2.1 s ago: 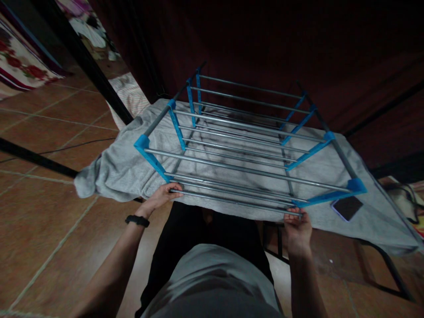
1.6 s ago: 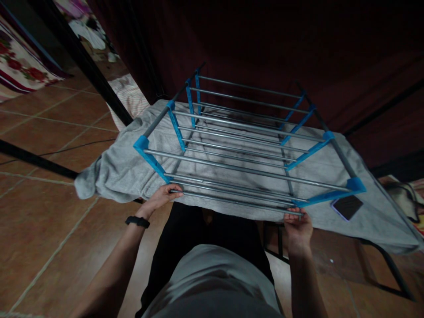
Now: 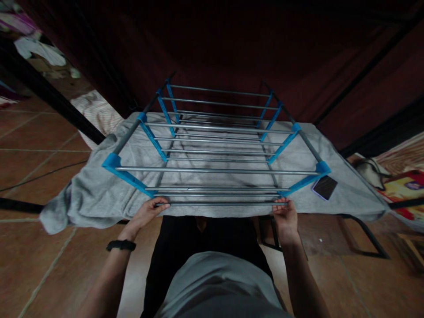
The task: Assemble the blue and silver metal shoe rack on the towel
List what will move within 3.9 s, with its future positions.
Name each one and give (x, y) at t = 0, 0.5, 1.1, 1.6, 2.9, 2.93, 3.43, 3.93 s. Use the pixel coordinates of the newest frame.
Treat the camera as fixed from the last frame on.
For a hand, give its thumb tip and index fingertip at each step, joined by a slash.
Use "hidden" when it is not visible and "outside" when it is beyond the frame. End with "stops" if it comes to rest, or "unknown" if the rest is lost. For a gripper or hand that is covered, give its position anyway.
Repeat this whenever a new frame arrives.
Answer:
silver metal rod: (222, 204) (224, 202) (223, 196) (222, 194) (222, 193) (222, 193) (220, 192) (215, 192)
left hand: (171, 206)/(168, 207) (171, 207)/(168, 205) (165, 207)/(162, 205) (164, 206)/(160, 204) (163, 204)/(160, 202) (163, 204)/(159, 202) (156, 204)/(153, 201) unknown
right hand: (287, 200)/(288, 201) (295, 197)/(294, 197) (297, 186)/(296, 186) (297, 181)/(295, 180) stops

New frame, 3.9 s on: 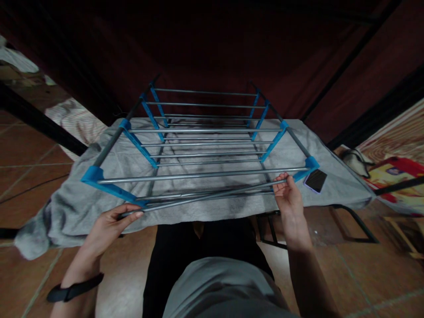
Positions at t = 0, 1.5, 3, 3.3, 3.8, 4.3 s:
silver metal rod: (209, 196) (212, 190) (221, 190) (222, 190) (220, 193) (217, 191)
right hand: (288, 175)/(287, 175) (288, 177)/(288, 178) (233, 197)/(229, 196) (199, 210)/(188, 205) (165, 203)/(158, 193) (144, 201)/(136, 199)

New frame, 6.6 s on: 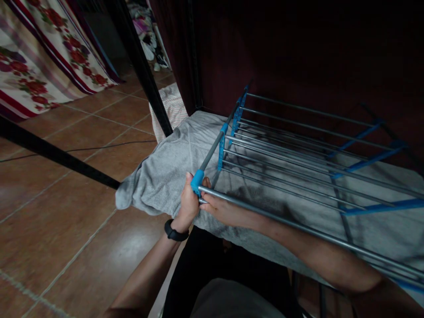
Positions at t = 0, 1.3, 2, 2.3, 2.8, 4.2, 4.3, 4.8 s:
blue and silver shoe rack: (289, 170) (288, 169) (293, 171) (294, 173) (309, 187) (317, 188) (316, 187) (328, 187)
left hand: (187, 173)/(197, 193) (182, 172)/(198, 190) (190, 176)/(210, 191) (192, 175)/(212, 190) (190, 177)/(212, 189) (195, 178)/(217, 194) (197, 178)/(217, 194) (199, 175)/(215, 188)

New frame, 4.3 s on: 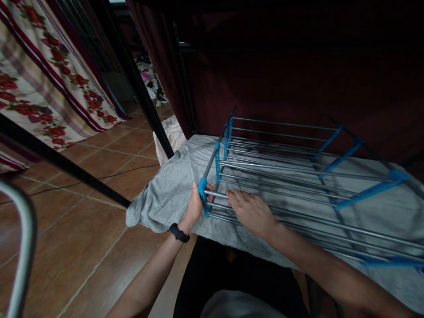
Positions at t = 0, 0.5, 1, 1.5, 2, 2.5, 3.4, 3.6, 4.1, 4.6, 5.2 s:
silver metal rod: (291, 227) (290, 223) (315, 228) (306, 227) (294, 229) (293, 227) stops
blue and silver shoe rack: (280, 178) (283, 177) (293, 175) (291, 173) (289, 181) (286, 178) stops
right hand: (232, 203)/(227, 196) (232, 201)/(226, 197) (234, 197)/(230, 195) (252, 204)/(241, 190) (245, 227)/(239, 211) (246, 218)/(237, 209) (246, 215)/(236, 207) (242, 214)/(236, 209) (245, 218)/(235, 204) (239, 223)/(231, 216) (241, 221)/(231, 212)

